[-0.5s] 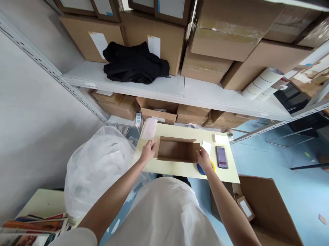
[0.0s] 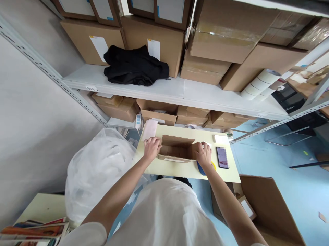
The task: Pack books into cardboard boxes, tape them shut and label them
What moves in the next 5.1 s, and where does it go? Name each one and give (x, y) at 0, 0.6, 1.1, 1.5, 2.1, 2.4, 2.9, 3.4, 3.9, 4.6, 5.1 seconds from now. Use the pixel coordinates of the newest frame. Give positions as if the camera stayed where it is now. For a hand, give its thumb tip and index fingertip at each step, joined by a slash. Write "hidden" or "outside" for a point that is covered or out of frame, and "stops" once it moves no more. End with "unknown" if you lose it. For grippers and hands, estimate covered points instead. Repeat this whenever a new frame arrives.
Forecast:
small cardboard box: (178, 150) (176, 152) (176, 149) (176, 149) (175, 148) (175, 149) (174, 146) (174, 144) (174, 144) (173, 144) (176, 143)
pale pink wrapped package: (150, 129) (150, 129) (150, 129) (150, 128) (154, 124) (175, 143) (173, 146) (173, 146) hidden hidden hidden
left hand: (161, 145)/(161, 142) (167, 165)/(159, 144) (147, 137)/(147, 136) (151, 137)/(144, 135) (139, 129)/(141, 124) (163, 141)/(167, 139) (162, 146)/(156, 134) (163, 164)/(164, 151) (160, 147)/(160, 141) (160, 146)/(159, 138) (171, 148)/(173, 140)
right hand: (197, 150)/(197, 144) (184, 164)/(194, 150) (184, 161)/(194, 147) (184, 161)/(195, 147) (182, 160)/(192, 146) (182, 160)/(192, 146) (184, 159)/(194, 145) (186, 158)/(182, 153) (189, 149)/(188, 144) (187, 149)/(184, 141) (194, 156)/(195, 147)

